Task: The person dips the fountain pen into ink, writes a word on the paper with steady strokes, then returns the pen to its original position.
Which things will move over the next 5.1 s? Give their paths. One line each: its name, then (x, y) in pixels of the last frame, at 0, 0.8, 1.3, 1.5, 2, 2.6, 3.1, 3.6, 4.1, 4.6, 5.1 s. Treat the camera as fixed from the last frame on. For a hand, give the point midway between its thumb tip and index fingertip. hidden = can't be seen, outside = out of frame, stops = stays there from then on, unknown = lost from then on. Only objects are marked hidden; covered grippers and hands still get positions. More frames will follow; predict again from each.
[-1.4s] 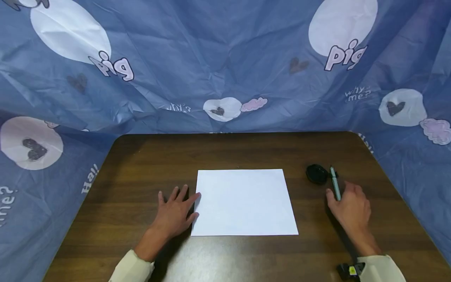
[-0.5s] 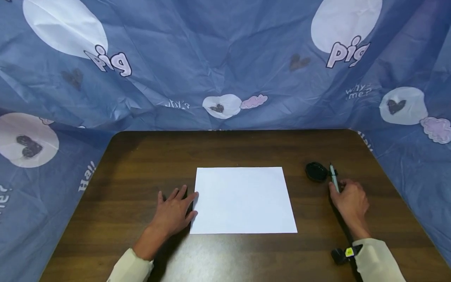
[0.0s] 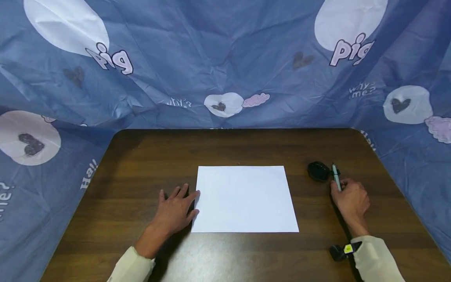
light green fountain pen: (337, 179) (346, 177) (348, 177) (348, 177) (343, 180) (343, 180) (343, 184) (343, 185) (344, 186) (341, 184) (337, 183)
right hand: (330, 182) (339, 174) (339, 172) (337, 172) (334, 172) (331, 170) (329, 172) (328, 173) (327, 171) (323, 171) (319, 172)

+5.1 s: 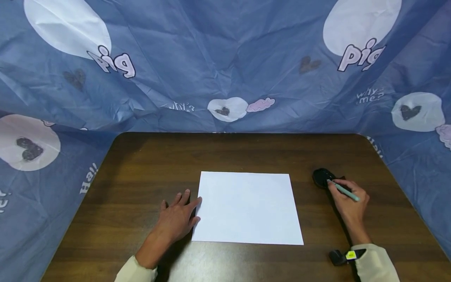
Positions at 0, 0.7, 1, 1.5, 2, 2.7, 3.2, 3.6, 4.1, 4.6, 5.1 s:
light green fountain pen: (344, 190) (341, 189) (341, 189) (341, 189) (344, 188) (337, 187) (330, 186) (314, 185) (300, 186) (281, 186) (262, 189)
right hand: (324, 179) (322, 180) (321, 180) (322, 180) (324, 177) (319, 174) (311, 173) (296, 173) (281, 175) (264, 174) (246, 180)

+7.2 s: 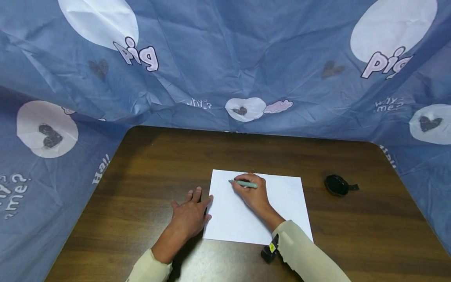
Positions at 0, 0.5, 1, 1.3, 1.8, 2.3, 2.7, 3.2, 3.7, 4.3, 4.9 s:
light green fountain pen: (244, 183) (245, 184) (245, 183) (246, 183) (246, 183) (247, 183) (252, 183) (259, 183) (265, 184) (276, 186) (288, 188)
right hand: (230, 179) (231, 179) (232, 179) (232, 179) (233, 179) (233, 179) (238, 179) (244, 179) (249, 179) (259, 180) (270, 182)

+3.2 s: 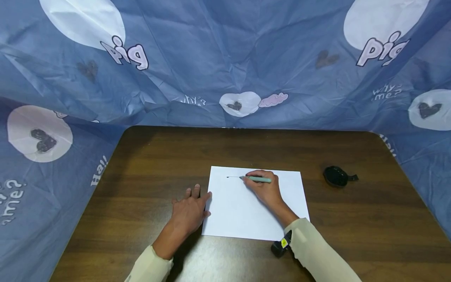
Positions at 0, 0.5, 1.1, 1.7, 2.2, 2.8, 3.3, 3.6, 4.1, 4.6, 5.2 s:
light green fountain pen: (256, 179) (262, 179) (274, 180) (286, 182) (289, 182) (290, 182) (290, 181) (278, 176) (268, 173) stops
right hand: (241, 175) (246, 175) (257, 176) (268, 177) (271, 177) (272, 177) (271, 175) (261, 173) (253, 169) stops

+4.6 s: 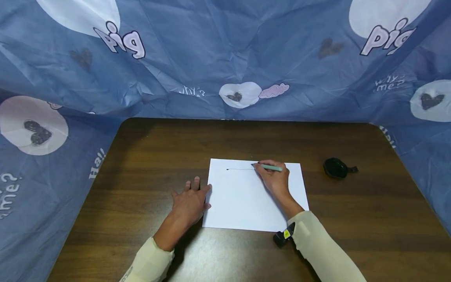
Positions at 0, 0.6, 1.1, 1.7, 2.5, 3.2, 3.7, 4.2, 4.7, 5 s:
light green fountain pen: (268, 167) (268, 167) (269, 168) (269, 170) (266, 176) (266, 177) (266, 177) (265, 178) (265, 180) (262, 182)
right hand: (253, 163) (253, 163) (253, 165) (253, 166) (250, 172) (249, 174) (249, 173) (249, 174) (248, 176) (246, 178)

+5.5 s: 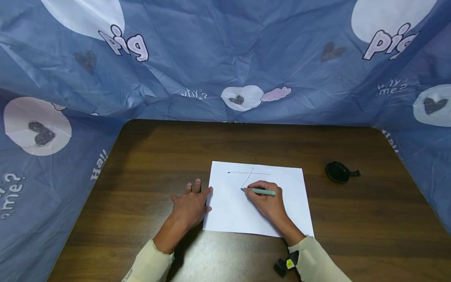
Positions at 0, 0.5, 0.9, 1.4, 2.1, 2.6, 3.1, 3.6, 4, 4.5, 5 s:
light green fountain pen: (259, 191) (253, 198) (248, 203) (248, 204) (261, 193) (268, 185) (269, 181) stops
right hand: (242, 187) (236, 194) (232, 199) (231, 200) (243, 187) (252, 180) (254, 176) stops

